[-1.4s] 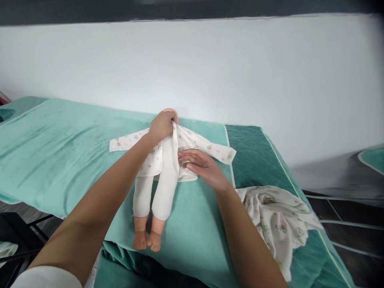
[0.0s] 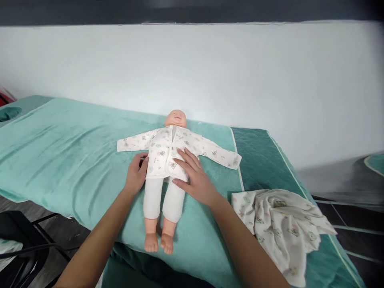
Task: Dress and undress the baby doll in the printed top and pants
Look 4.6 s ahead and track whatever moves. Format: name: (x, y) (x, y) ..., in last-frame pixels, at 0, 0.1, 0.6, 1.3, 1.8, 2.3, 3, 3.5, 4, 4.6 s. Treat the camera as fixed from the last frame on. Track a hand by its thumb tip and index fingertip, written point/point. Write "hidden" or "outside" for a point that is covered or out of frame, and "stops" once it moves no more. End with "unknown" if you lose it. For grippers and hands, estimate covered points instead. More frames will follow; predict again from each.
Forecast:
baby doll: (167, 170) (167, 170) (167, 170) (170, 165) (177, 158) (175, 156) (171, 168) stops
white printed baby top: (171, 152) (165, 151) (160, 152) (167, 149) (174, 141) (176, 141) (172, 154) stops
white printed baby pants: (282, 226) (282, 226) (282, 226) (282, 226) (282, 226) (282, 226) (282, 226) (270, 216) (216, 195) (175, 195)
left hand: (148, 157)/(150, 154) (148, 159)/(149, 158) (145, 155)/(145, 159) (160, 137)/(168, 142) (165, 135)/(168, 139) (153, 133)/(156, 134) (132, 140)/(123, 135) (147, 174)/(150, 167) unknown
right hand: (172, 179)/(171, 160) (173, 179)/(171, 164) (191, 186)/(185, 183) (194, 149)/(189, 147) (200, 139)/(192, 141) (206, 141)/(201, 140) (214, 183)/(221, 170) (280, 213)/(295, 205) (225, 185)/(227, 187) (181, 203)/(189, 178)

